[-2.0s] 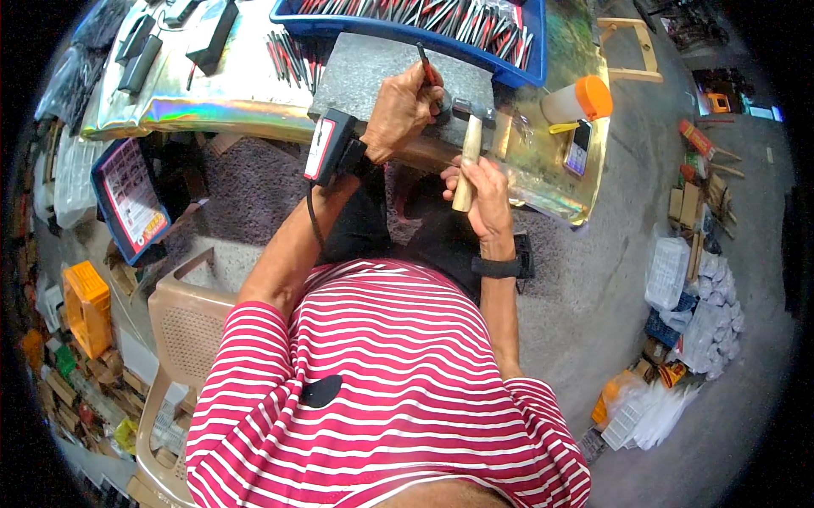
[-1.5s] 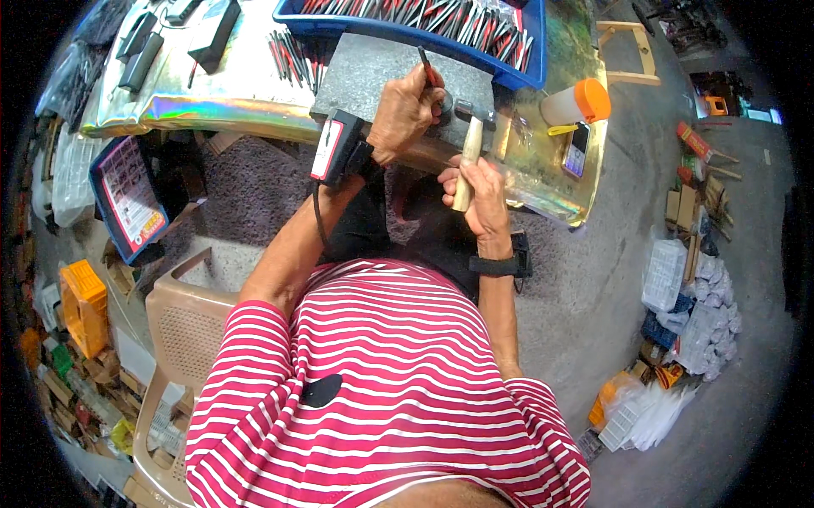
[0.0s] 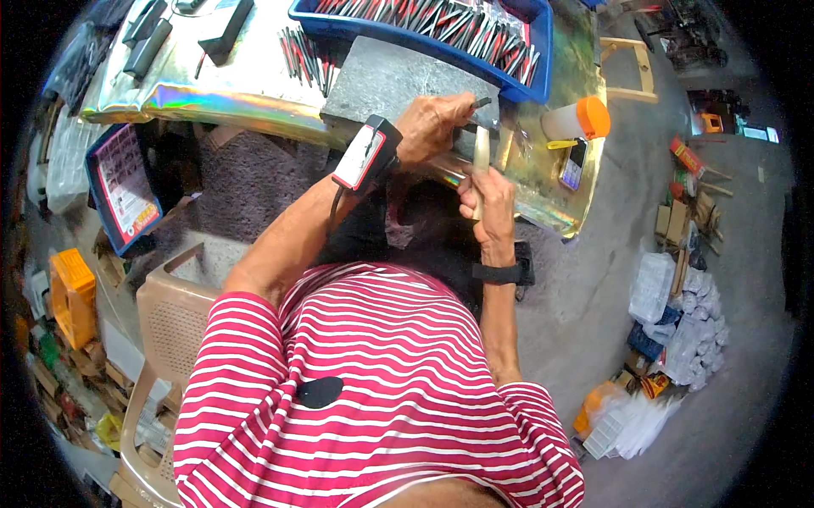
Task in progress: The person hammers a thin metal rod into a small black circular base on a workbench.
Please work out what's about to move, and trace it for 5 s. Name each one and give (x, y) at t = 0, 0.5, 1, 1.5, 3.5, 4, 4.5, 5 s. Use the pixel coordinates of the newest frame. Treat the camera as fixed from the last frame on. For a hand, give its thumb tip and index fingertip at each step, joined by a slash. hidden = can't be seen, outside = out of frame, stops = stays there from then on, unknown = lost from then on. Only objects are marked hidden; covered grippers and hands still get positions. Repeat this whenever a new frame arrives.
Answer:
hammer with wooden handle: (481, 159) (546, 138) (674, 190) (617, 151) (468, 153) stops
left hand: (460, 123)/(465, 112) (462, 119)/(465, 111) (459, 123)/(466, 113) (464, 123)/(466, 115) (325, 6)/outside (296, 77)/(302, 65) (267, 109)/(273, 94) (274, 82)/(279, 71)
right hand: (477, 167)/(471, 173) (540, 171)/(545, 162) (600, 188)/(611, 172) (566, 188)/(580, 173) (486, 161)/(485, 158) (484, 161)/(486, 159) (490, 172)/(492, 161) (490, 168)/(501, 162)

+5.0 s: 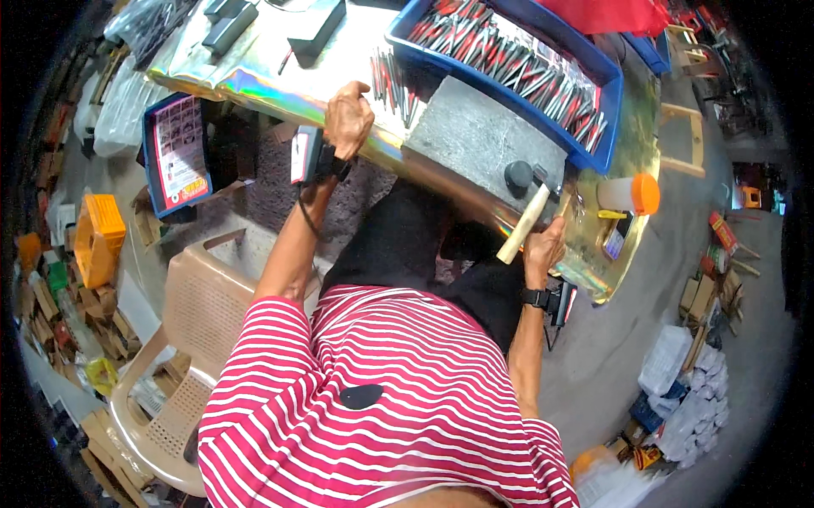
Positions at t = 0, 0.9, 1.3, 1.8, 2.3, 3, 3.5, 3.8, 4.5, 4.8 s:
thin red and black hand tool: hidden hidden (373, 75) (373, 72) (408, 91) (502, 175) (503, 179) (500, 180) (490, 177) (482, 166)
small thin metal pin: hidden hidden hidden hidden (564, 206) (536, 202) (537, 205) (534, 206) (529, 204) (527, 201)
left hand: (359, 98)/(364, 87) (367, 84)/(358, 78) (366, 88)/(356, 79) (365, 88)/(356, 80) (422, 99)/(424, 89) (517, 177)/(522, 184) (515, 179)/(521, 188) (515, 183)/(519, 187) (521, 197)/(520, 192) (509, 181)/(514, 182)
right hand: (543, 225)/(553, 221) (558, 218)/(556, 222) (559, 218)/(558, 217) (560, 218)/(559, 218) (571, 210)/(569, 210) (546, 206)/(541, 206) (550, 209)/(545, 211) (545, 208)/(541, 210) (543, 205)/(538, 207) (542, 210)/(533, 205)

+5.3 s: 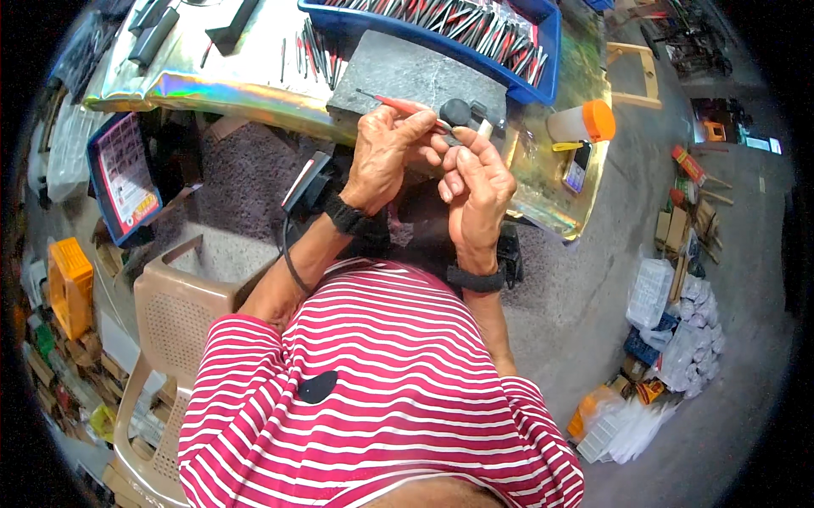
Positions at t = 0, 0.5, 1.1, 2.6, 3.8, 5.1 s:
hammer with wooden handle: (477, 146) (477, 146) (477, 146) (475, 146) (474, 155) (553, 137)
thin red and black hand tool: (401, 107) (407, 102) (432, 75) (448, 87) (469, 105) (471, 104)
left hand: (428, 110)/(436, 120) (434, 116)/(440, 120) (449, 90)/(447, 88) (453, 102)/(453, 98) (461, 131)/(466, 110) (462, 114)/(468, 103)
right hand: (466, 149)/(460, 134) (458, 153)/(452, 128) (487, 166)/(477, 146) (489, 187)/(484, 176) (468, 159)/(461, 161) (551, 168)/(555, 157)

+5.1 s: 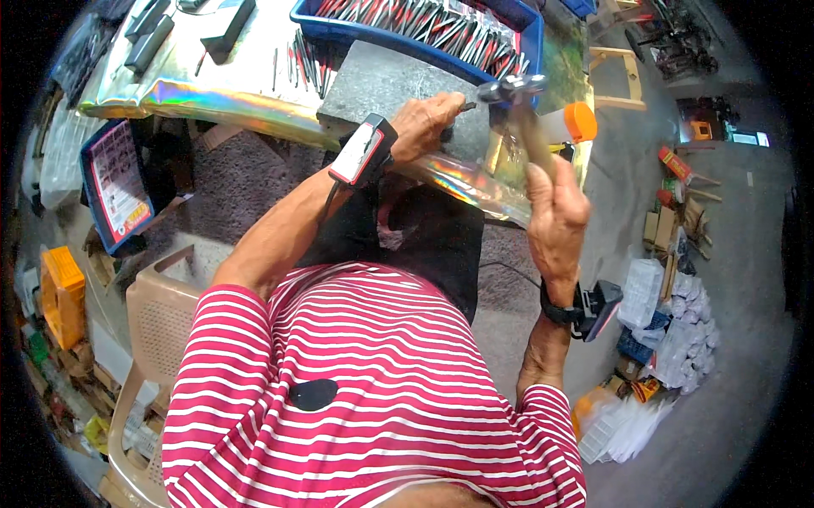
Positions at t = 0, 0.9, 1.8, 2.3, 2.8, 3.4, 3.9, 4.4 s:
hammer with wooden handle: (534, 137) (529, 143) (462, 164) stops
thin red and black hand tool: (457, 110) (462, 108) outside hidden hidden hidden hidden hidden
thin red and black hand tool: hidden hidden hidden hidden hidden hidden (272, 92) (339, 94)
left hand: (448, 120)/(453, 109) (453, 122)/(459, 105) (356, 0)/outside (339, 1)/outside (270, 70)/(268, 67) (270, 80)/(268, 72) (281, 99)/(287, 91) (353, 108)/(358, 100)
right hand: (533, 166)/(537, 157) (527, 166)/(535, 165) (469, 168)/(452, 179) (469, 183)/(452, 190) (486, 177)/(470, 183) (515, 179)/(512, 175) (510, 163)/(513, 161) (506, 159)/(512, 162)

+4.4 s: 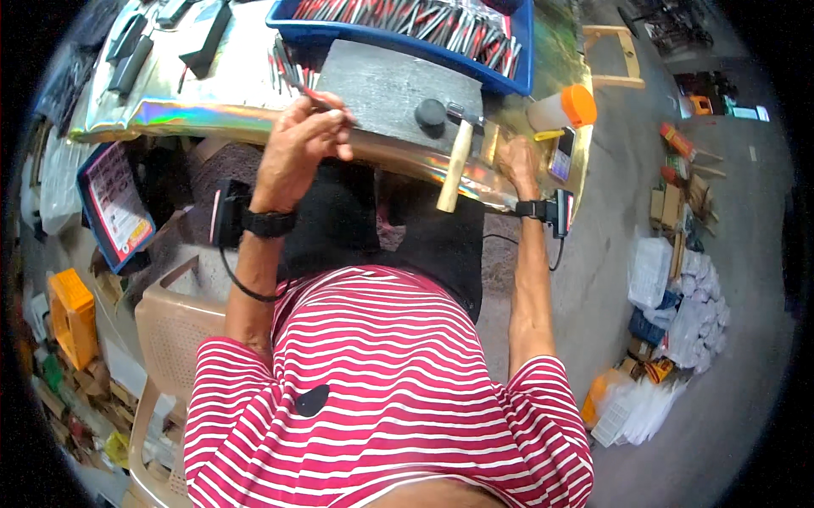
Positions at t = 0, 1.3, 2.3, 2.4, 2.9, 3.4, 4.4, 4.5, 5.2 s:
thin red and black hand tool: (319, 100) (401, 104) (397, 105) (397, 103) (396, 107) (386, 110) (381, 105) stops
small thin metal pin: hidden hidden (438, 140) (438, 140) (435, 143) (426, 138) (418, 141) (418, 141) hidden
left hand: (334, 113)/(340, 103) (414, 114)/(422, 109) (412, 117)/(419, 110) (413, 117)/(418, 111) (415, 126)/(418, 122) (414, 127)/(416, 124) (409, 123)/(410, 122) (409, 123)/(409, 122) (405, 116)/(406, 113)
right hand: (503, 147)/(510, 149) (466, 142)/(469, 133) (446, 141)/(448, 129) (445, 141)/(449, 128) (442, 143)/(446, 133) (433, 143)/(441, 136) (427, 148)/(433, 138) (426, 148)/(432, 138) (467, 157)/(472, 154)

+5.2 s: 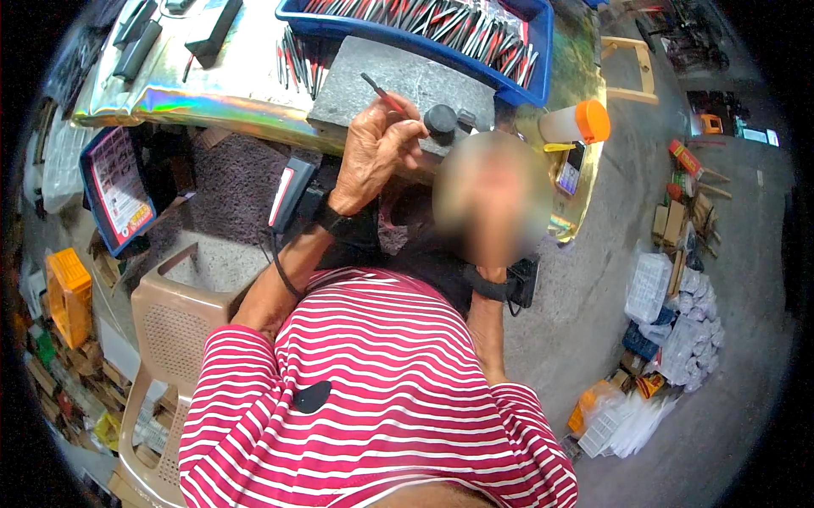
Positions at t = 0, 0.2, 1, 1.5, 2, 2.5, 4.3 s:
hammer with wooden handle: (469, 131) (469, 131) (469, 132) (466, 164) (471, 164) (471, 165) hidden
thin red and black hand tool: (390, 103) (389, 102) (388, 105) (409, 87) (419, 77) (423, 80) (437, 86)
left hand: (416, 121)/(417, 119) (415, 121)/(415, 119) (411, 122)/(411, 120) (427, 108)/(427, 104) (433, 98)/(434, 95) (437, 99)/(435, 97) (441, 103)/(440, 97)
right hand: (477, 168)/(481, 165) (480, 174)/(483, 174) (442, 183)/(452, 192) (453, 182)/(448, 184) (461, 182)/(453, 181) (458, 180)/(452, 177) unknown

